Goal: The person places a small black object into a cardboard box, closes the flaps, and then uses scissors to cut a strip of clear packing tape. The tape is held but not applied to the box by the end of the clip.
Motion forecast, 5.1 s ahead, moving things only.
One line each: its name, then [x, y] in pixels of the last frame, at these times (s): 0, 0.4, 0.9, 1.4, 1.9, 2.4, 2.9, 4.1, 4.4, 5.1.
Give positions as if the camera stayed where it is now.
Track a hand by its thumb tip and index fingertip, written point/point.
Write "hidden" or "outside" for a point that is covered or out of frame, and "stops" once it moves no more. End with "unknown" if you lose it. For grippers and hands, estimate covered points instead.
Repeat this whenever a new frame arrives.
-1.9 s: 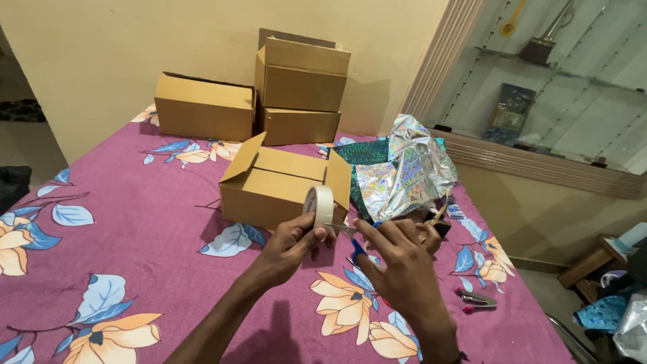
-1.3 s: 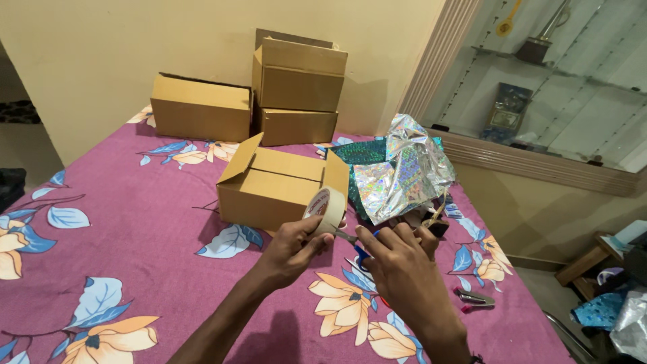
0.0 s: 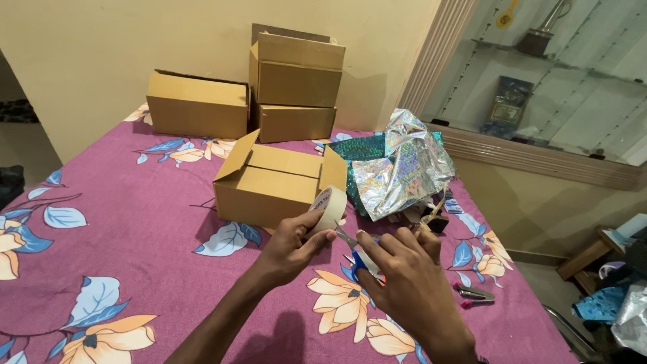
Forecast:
cream tape roll: [328, 209] [328, 211] [331, 210] [330, 221] [333, 244] [331, 255] [332, 261] [334, 261] [333, 263] [330, 248]
blue-handled scissors: [355, 250] [355, 254] [366, 252] [362, 254] [362, 266] [359, 276] [355, 281] [354, 281] [352, 282] [358, 267]
left hand: [335, 235]/[336, 235] [334, 238]/[338, 234] [339, 240]/[330, 239] [333, 243]/[343, 231] [339, 276]/[336, 263] [336, 292]/[330, 275] [339, 292]/[323, 271] [340, 289]/[332, 270] [341, 289]/[333, 271] [331, 295]/[322, 266]
right hand: [357, 273]/[361, 233] [357, 281]/[362, 242] [369, 280]/[375, 240] [366, 280]/[368, 237] [370, 299]/[365, 254] [364, 304]/[357, 259] [363, 309]/[352, 266] [360, 304]/[357, 271] [359, 304]/[355, 270] [364, 290]/[366, 251]

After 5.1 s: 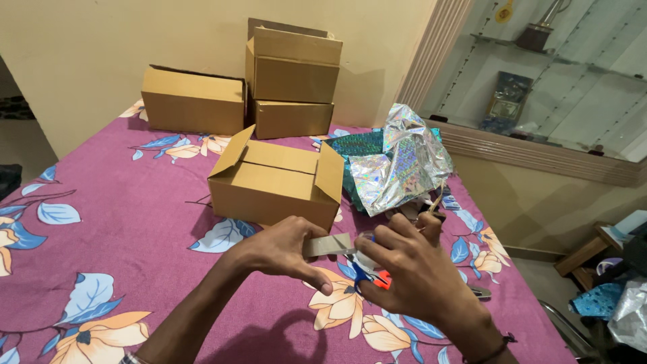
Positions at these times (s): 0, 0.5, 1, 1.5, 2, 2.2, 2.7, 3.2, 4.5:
cream tape roll: [327, 246] [329, 246] [329, 240] [332, 217] [327, 216] [327, 213] [326, 213] [316, 210] [324, 213]
blue-handled scissors: [355, 264] [346, 269] [353, 267] [363, 248] [361, 259] [353, 274] [353, 274] [348, 278] [348, 278]
left hand: [328, 292]/[319, 264] [335, 285]/[327, 260] [334, 282]/[323, 259] [328, 231]/[329, 244] [317, 234]/[340, 227] [320, 246]/[342, 222] [325, 238]/[331, 211] [320, 238]/[320, 218] [329, 238]/[327, 215]
right hand: [361, 287]/[363, 248] [352, 294]/[352, 256] [359, 292]/[355, 252] [366, 269]/[365, 227] [354, 278]/[360, 267] [354, 291]/[351, 276] [365, 285]/[357, 271] [346, 234]/[348, 223] [342, 225]/[345, 222]

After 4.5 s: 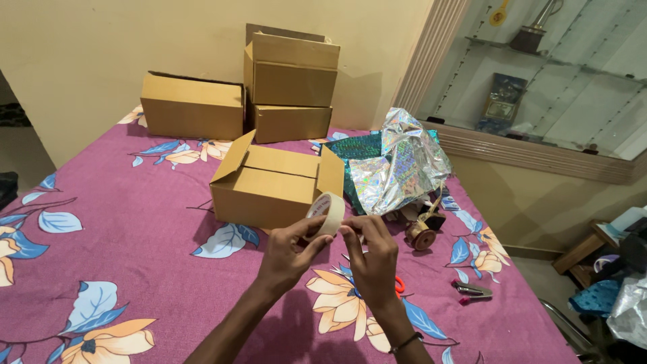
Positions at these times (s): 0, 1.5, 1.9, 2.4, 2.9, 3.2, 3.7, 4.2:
cream tape roll: [325, 215] [337, 213] [334, 212] [337, 214] [340, 222] [323, 226] stops
left hand: [330, 240]/[327, 217] [322, 228]/[345, 235] [322, 227]/[344, 235] [324, 230]/[352, 232] [323, 233]/[336, 231] [317, 239]/[326, 230] [313, 234]/[319, 223] [313, 237]/[317, 228]
right hand: [343, 227]/[345, 224] [341, 225]/[362, 213] [340, 227]/[362, 218] [340, 227]/[363, 219] [357, 225]/[361, 225] [352, 279]/[354, 272] [372, 293]/[361, 277] [369, 295]/[362, 274]

